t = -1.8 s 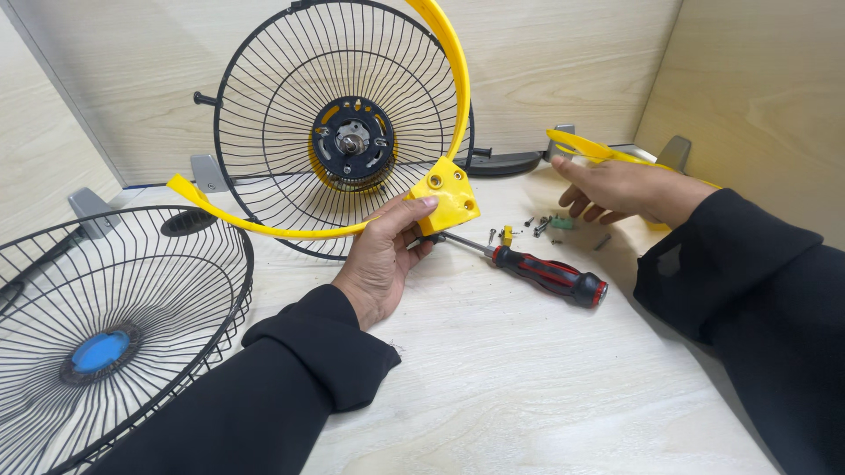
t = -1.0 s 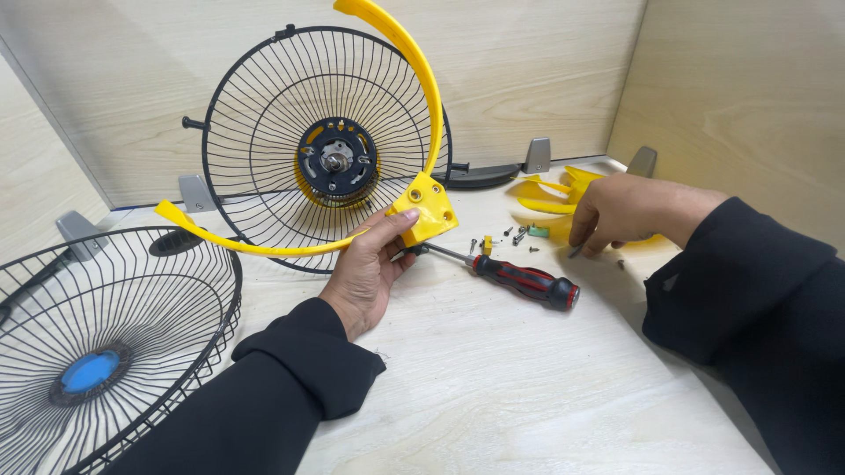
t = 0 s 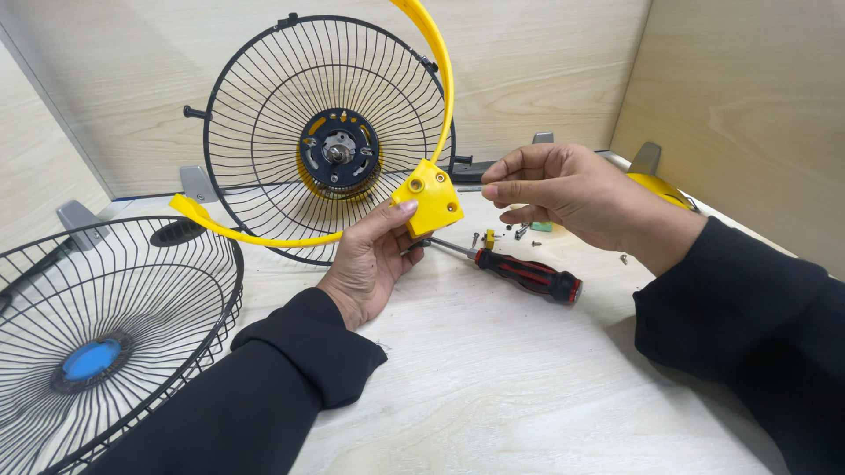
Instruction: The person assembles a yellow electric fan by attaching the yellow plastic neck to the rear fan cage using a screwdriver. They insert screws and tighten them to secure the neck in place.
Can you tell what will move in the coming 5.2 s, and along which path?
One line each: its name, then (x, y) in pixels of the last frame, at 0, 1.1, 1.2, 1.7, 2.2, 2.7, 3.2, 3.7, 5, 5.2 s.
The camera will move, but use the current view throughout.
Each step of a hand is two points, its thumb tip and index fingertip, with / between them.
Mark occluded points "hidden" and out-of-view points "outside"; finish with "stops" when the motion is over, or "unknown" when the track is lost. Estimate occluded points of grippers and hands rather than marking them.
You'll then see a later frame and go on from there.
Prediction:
yellow U-shaped plastic fan neck: (428, 199) (449, 198) (451, 199) (457, 183) (439, 198) (409, 229) (399, 247) (408, 266) (421, 243) (433, 228)
left hand: (407, 202)/(419, 201) (431, 214)/(441, 190) (431, 215)/(442, 196) (425, 189)/(454, 187) (456, 208)/(407, 198) (384, 221)/(382, 190) (355, 237)/(368, 200) (360, 263)/(387, 220) (395, 209)/(421, 197) (413, 208)/(442, 216)
right hand: (497, 190)/(491, 184) (478, 217)/(458, 204) (480, 214)/(460, 204) (473, 216)/(477, 189) (461, 235)/(481, 205) (472, 246)/(479, 211) (454, 261)/(441, 212) (456, 221)/(416, 262) (468, 233)/(453, 207) (471, 226)/(470, 197)

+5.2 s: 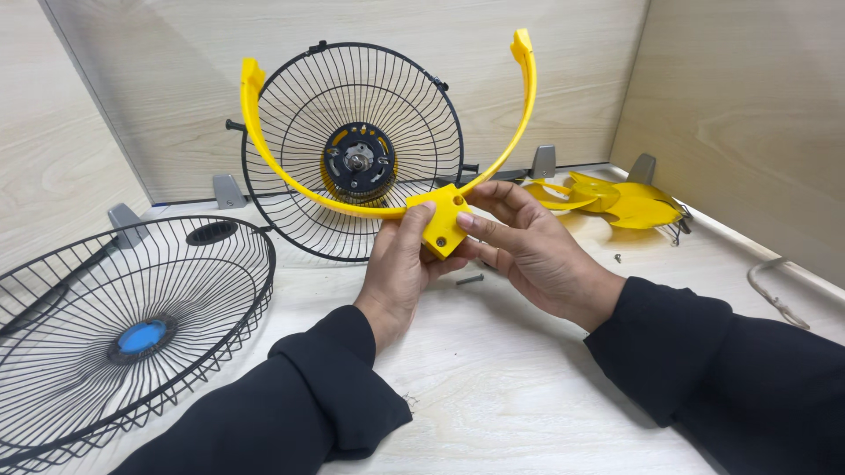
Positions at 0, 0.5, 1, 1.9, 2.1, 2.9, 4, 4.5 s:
yellow U-shaped plastic fan neck: (441, 220) (422, 206) (401, 202) (391, 199) (391, 200) (388, 200) (380, 199) (377, 200)
red and black screwdriver: hidden (518, 268) (517, 253) (521, 256) (519, 258) (506, 262) (496, 263) (495, 257)
left hand: (424, 202)/(450, 211) (419, 205)/(403, 186) (396, 197)/(389, 194) (387, 198)/(378, 188) (386, 196)/(377, 189) (388, 201)/(373, 190) (378, 199)/(371, 195) (375, 201)/(366, 192)
right hand: (474, 217)/(473, 194) (491, 252)/(509, 240) (500, 263)/(522, 252) (505, 268)/(517, 254) (504, 271)/(515, 255) (500, 243)/(492, 256) (521, 246)/(482, 277) (527, 218)/(494, 257)

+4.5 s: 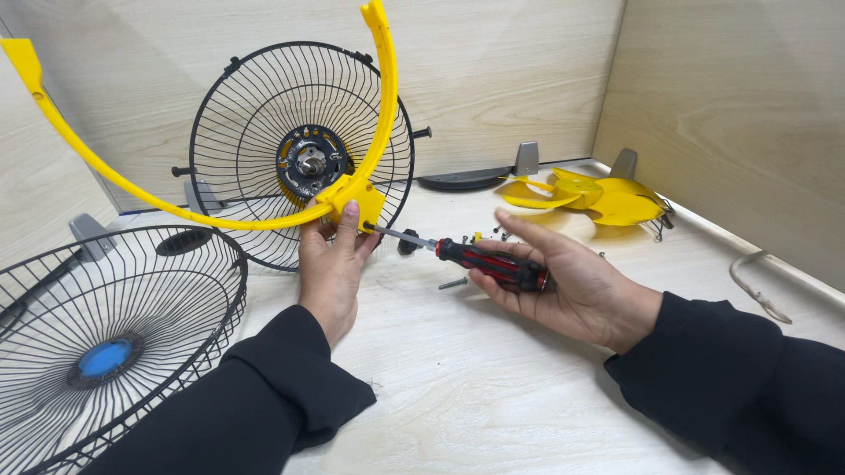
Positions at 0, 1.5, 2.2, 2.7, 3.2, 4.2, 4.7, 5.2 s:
red and black screwdriver: (475, 259) (463, 263) (464, 275) (470, 272) (476, 265) (495, 246) (460, 275) (465, 282)
left hand: (352, 205)/(344, 195) (352, 203)/(345, 193) (349, 200)/(350, 191) (352, 199)/(353, 190) (359, 201)/(358, 196) (359, 202)/(366, 202) (348, 203)/(348, 196) (360, 204)/(358, 192)
right hand: (507, 218)/(475, 258) (501, 242)/(466, 250) (471, 288)/(460, 257) (493, 265)/(454, 287) (470, 283)/(455, 243) (489, 258)/(474, 229) (469, 276)/(453, 295) (475, 257)/(442, 280)

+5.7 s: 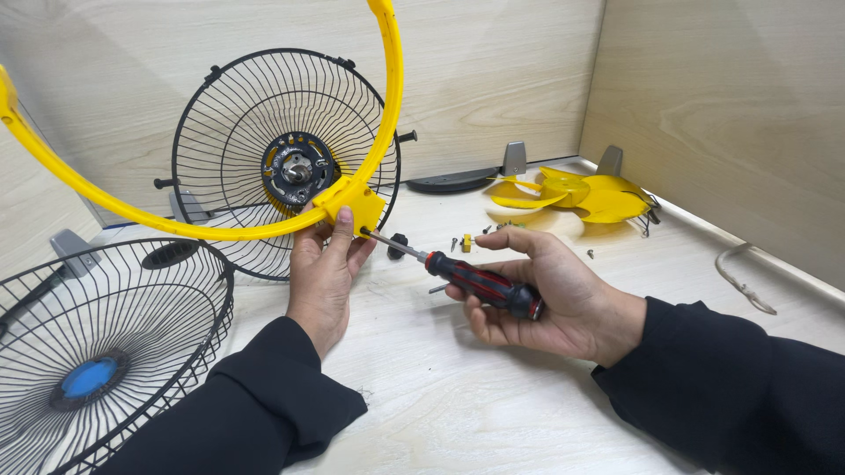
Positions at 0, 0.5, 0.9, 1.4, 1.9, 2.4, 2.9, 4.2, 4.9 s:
yellow U-shaped plastic fan neck: (354, 207) (352, 205) (349, 203) (347, 203) (348, 202) (339, 203) (337, 200) (340, 202) (348, 201)
red and black screwdriver: (466, 276) (453, 283) (462, 266) (457, 281) (467, 262) (446, 260) (450, 264) (457, 262) (462, 264)
left hand: (347, 210)/(350, 203) (344, 207)/(346, 200) (344, 205)/(343, 196) (344, 207)/(341, 198) (344, 206)/(345, 197) (334, 206)/(332, 199) (332, 204)/(333, 196) (338, 205)/(336, 197) (343, 206)/(340, 197)
right hand: (490, 242)/(457, 280) (455, 279)/(438, 281) (460, 245)/(452, 246) (473, 263)/(453, 287) (509, 218)/(470, 254) (458, 269)/(444, 241) (462, 243)/(462, 275) (477, 241)/(457, 259) (490, 230)/(461, 270)

